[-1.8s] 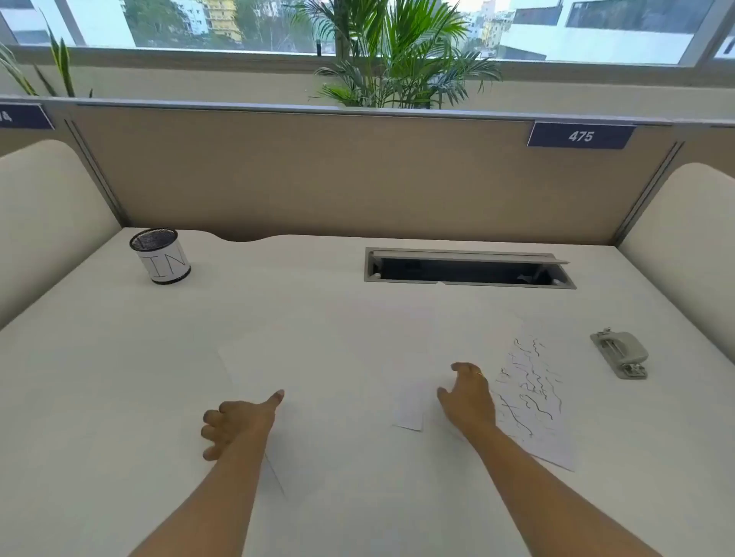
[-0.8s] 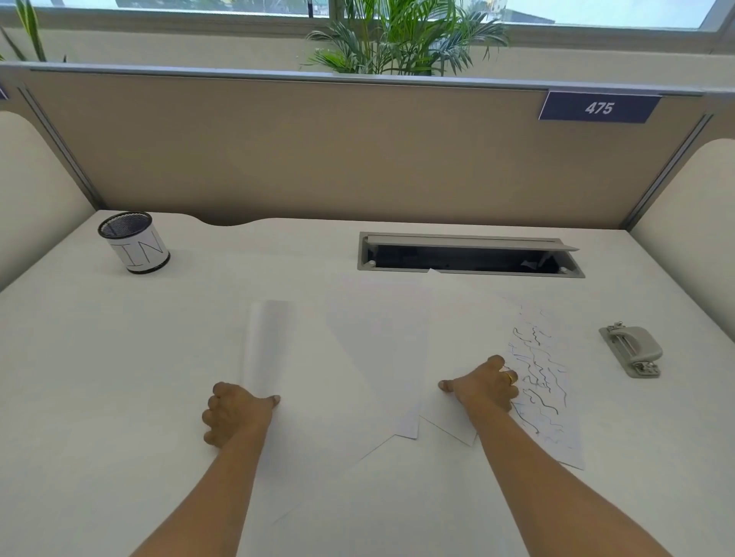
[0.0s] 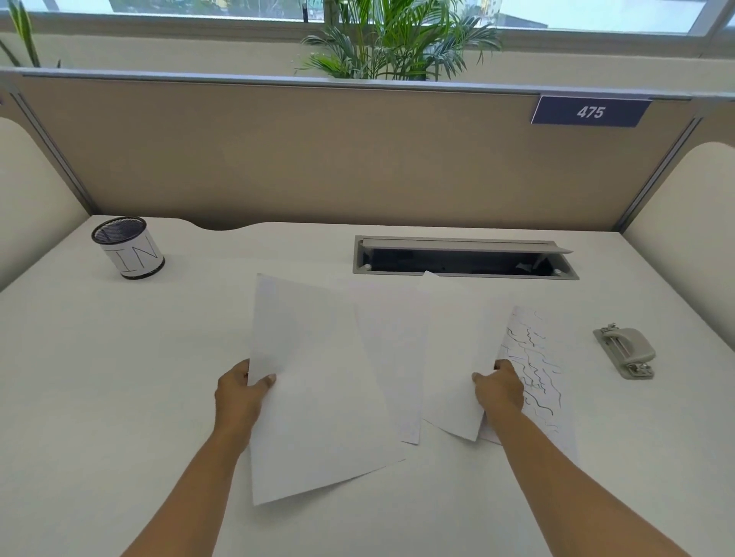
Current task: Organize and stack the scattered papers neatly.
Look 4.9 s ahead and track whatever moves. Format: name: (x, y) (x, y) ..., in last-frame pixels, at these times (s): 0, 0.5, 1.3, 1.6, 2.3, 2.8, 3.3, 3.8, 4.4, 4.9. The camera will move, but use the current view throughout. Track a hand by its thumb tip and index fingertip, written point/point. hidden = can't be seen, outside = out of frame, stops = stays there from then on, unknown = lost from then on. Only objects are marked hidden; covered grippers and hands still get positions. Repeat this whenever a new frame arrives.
blank white sheet: (319, 385) (327, 374) (296, 363) (288, 380) hidden hidden hidden hidden hidden hidden
blank white sheet: (457, 354) (465, 265) (383, 334) (368, 348) (401, 348) (412, 353) (411, 352) (409, 357) (399, 368) (374, 382)
blank white sheet: hidden hidden hidden hidden (281, 352) (272, 367) (308, 397) (311, 398) (315, 400) (307, 367)
left hand: (275, 377)/(271, 362) (281, 361)/(279, 348) (284, 347)/(290, 338) (299, 344)/(310, 343) (312, 391)/(299, 360) (316, 394)/(301, 387) (295, 433)/(311, 374) (304, 402)/(251, 387) (306, 397)/(289, 391) (330, 387)/(319, 369)
right hand: (477, 376)/(492, 370) (518, 292)/(516, 288) (443, 332)/(438, 333) (428, 353)/(423, 356) (450, 369)/(446, 354) (459, 376)/(456, 360) (458, 373)/(455, 358) (456, 379)/(455, 363) (447, 384)/(446, 369) (425, 385)/(423, 376)

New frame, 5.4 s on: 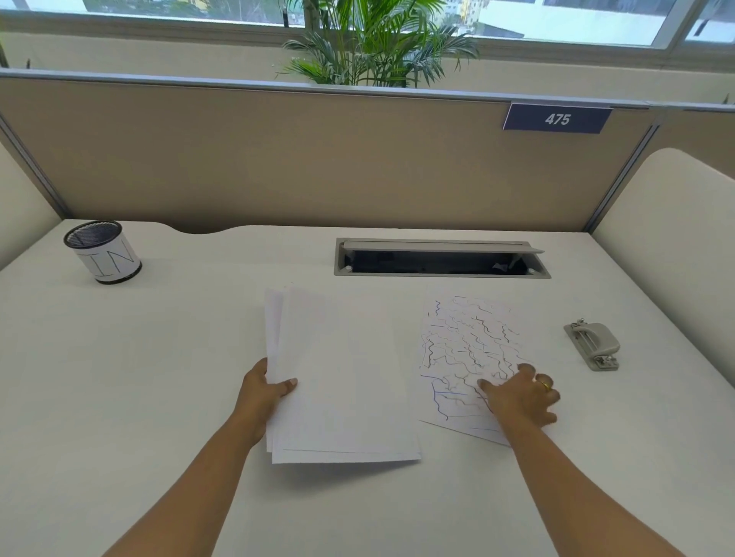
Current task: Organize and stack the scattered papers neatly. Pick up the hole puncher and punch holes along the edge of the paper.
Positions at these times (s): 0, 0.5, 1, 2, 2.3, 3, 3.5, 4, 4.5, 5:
blank white sheet: (342, 377) (339, 377) (332, 380) (299, 387) hidden hidden hidden hidden hidden hidden
scribbled paper sheet: (473, 365) (476, 367) (455, 351) (377, 349) (359, 377) (352, 354) (368, 330) (354, 314) (360, 321) (359, 324)
left hand: (297, 384)/(288, 363) (295, 385)/(284, 365) (288, 385)/(279, 363) (288, 391)/(285, 369) (288, 390)/(287, 371) (301, 375)/(298, 341) (310, 375)/(320, 341) (310, 346)/(314, 320) (324, 332)/(320, 308) (325, 327)/(321, 307)
right hand: (479, 383)/(521, 371) (482, 395)/(532, 392) (487, 364)/(502, 349) (402, 359)/(420, 346) (393, 384)/(411, 371) (402, 364)/(416, 361) (396, 344)/(399, 333) (392, 324)/(402, 309) (393, 335)/(403, 319) (392, 331)/(404, 312)

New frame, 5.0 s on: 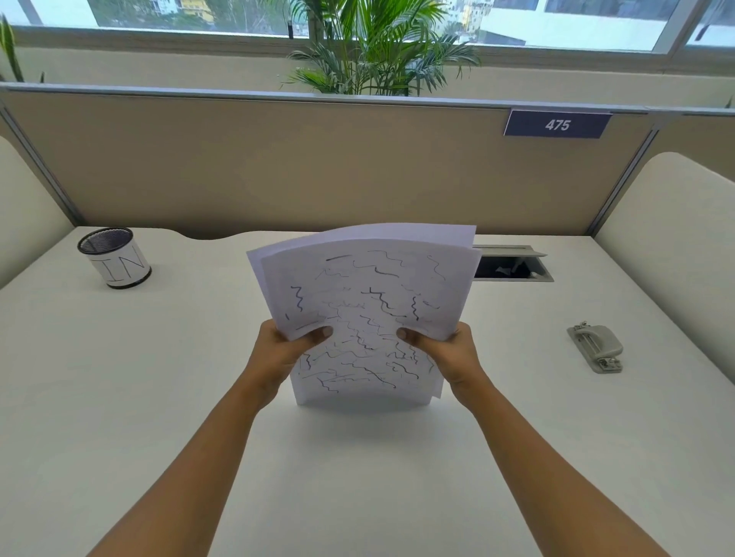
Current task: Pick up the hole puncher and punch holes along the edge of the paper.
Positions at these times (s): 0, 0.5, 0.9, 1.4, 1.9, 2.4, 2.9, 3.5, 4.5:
scribbled paper sheet: (363, 322) (369, 330) (370, 329) (362, 322) (323, 268) (345, 280) (369, 319) (365, 345) (366, 343)
left hand: (330, 328)/(326, 308) (333, 340)/(327, 319) (334, 333)/(328, 311) (326, 330)/(324, 317) (301, 308)/(292, 286) (287, 312)/(269, 289) (293, 344)/(292, 322) stops
right hand: (396, 332)/(407, 314) (397, 354)/(407, 337) (407, 334)/(413, 317) (402, 363)/(405, 353) (419, 345)/(414, 335) (411, 340)/(411, 320) (439, 350)/(435, 335) stops

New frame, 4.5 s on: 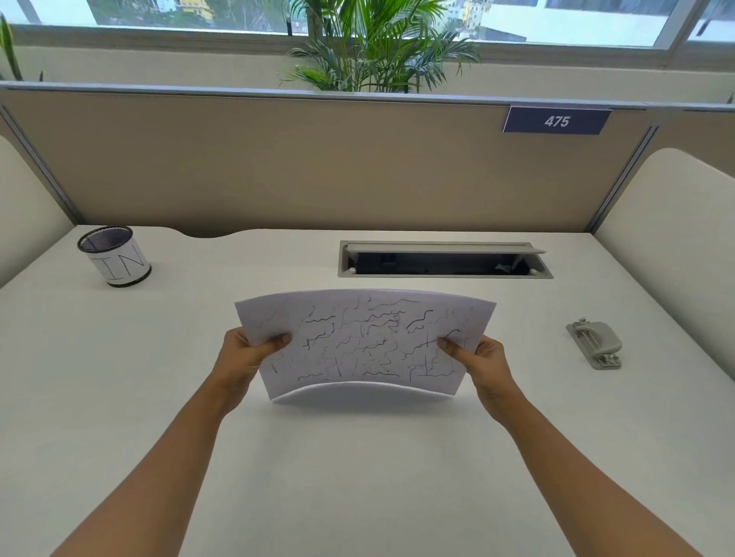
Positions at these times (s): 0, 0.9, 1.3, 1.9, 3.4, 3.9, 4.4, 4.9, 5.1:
scribbled paper sheet: (365, 340) (359, 335) (358, 303) (358, 338) (361, 316) (365, 318) (326, 281) (342, 285) (358, 302)
left hand: (291, 339)/(290, 322) (284, 333)/(286, 320) (281, 322)/(281, 306) (309, 336)/(300, 321) (316, 334)/(314, 318) (323, 330)/(323, 318) (292, 313)/(292, 301) (287, 318)/(274, 293) (268, 327)/(259, 307)
right hand: (437, 342)/(438, 331) (438, 360)/(440, 345) (442, 344)/(440, 341) (402, 333)/(403, 319) (407, 330)/(411, 315) (406, 332)/(413, 315) (424, 351)/(421, 341) (429, 334)/(431, 316) (445, 329)/(444, 317)

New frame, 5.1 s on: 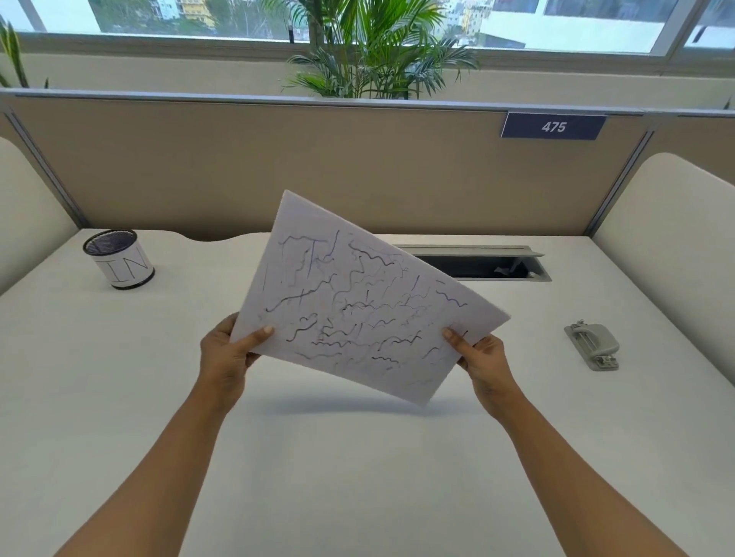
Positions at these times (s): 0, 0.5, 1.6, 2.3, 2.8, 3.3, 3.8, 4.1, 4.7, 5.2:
scribbled paper sheet: (358, 304) (356, 334) (364, 346) (340, 341) (340, 339) (365, 347) (400, 351) (397, 357) (405, 346) (416, 344)
left hand: (270, 329)/(262, 309) (289, 359)/(284, 338) (295, 349)/(293, 335) (295, 348)/(291, 342) (305, 363)/(294, 355) (307, 379)/(294, 369) (344, 365)/(350, 358) (357, 354)/(362, 352) (370, 339)/(372, 336) (383, 341)/(383, 338)
right hand: (444, 331)/(443, 318) (439, 331)/(437, 322) (437, 342)/(440, 329) (419, 366)/(437, 357) (387, 378)/(382, 372) (415, 382)/(410, 366) (461, 377)/(451, 360) (458, 372)/(450, 357) (520, 356)/(517, 353) (593, 337)/(617, 337)

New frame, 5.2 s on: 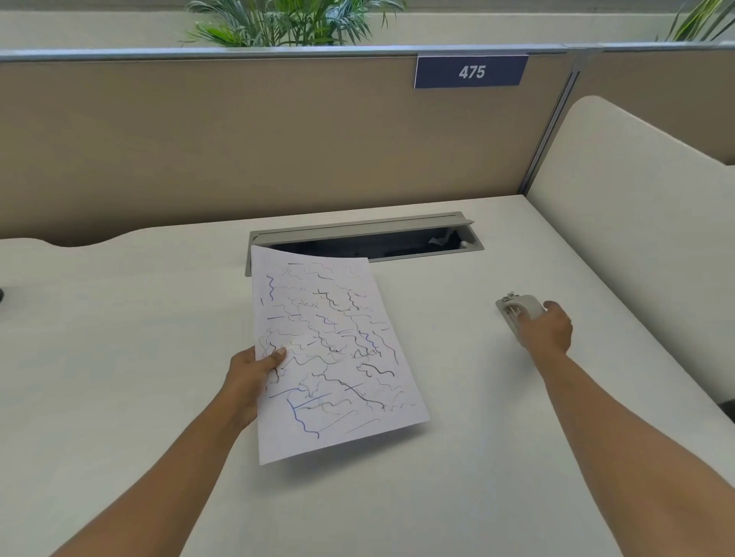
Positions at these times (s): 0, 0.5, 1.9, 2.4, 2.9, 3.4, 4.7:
scribbled paper sheet: (328, 347) (335, 349) (233, 409) (229, 411) (232, 386) (232, 384) (263, 393)
grey hole puncher: (523, 317) (521, 320) (368, 395) (350, 401) (360, 380) (358, 378) (355, 373)
left hand: (287, 350)/(290, 345) (296, 350)/(298, 347) (176, 416)/(187, 408) (169, 410)/(178, 404) (175, 381)/(187, 375) (178, 374)/(191, 371) (215, 390)/(220, 386)
right hand: (522, 311)/(546, 307) (527, 311)/(543, 323) (367, 392)/(359, 383) (344, 379)/(332, 373) (350, 354)/(343, 355) (351, 354)/(344, 351) (344, 343)/(342, 355)

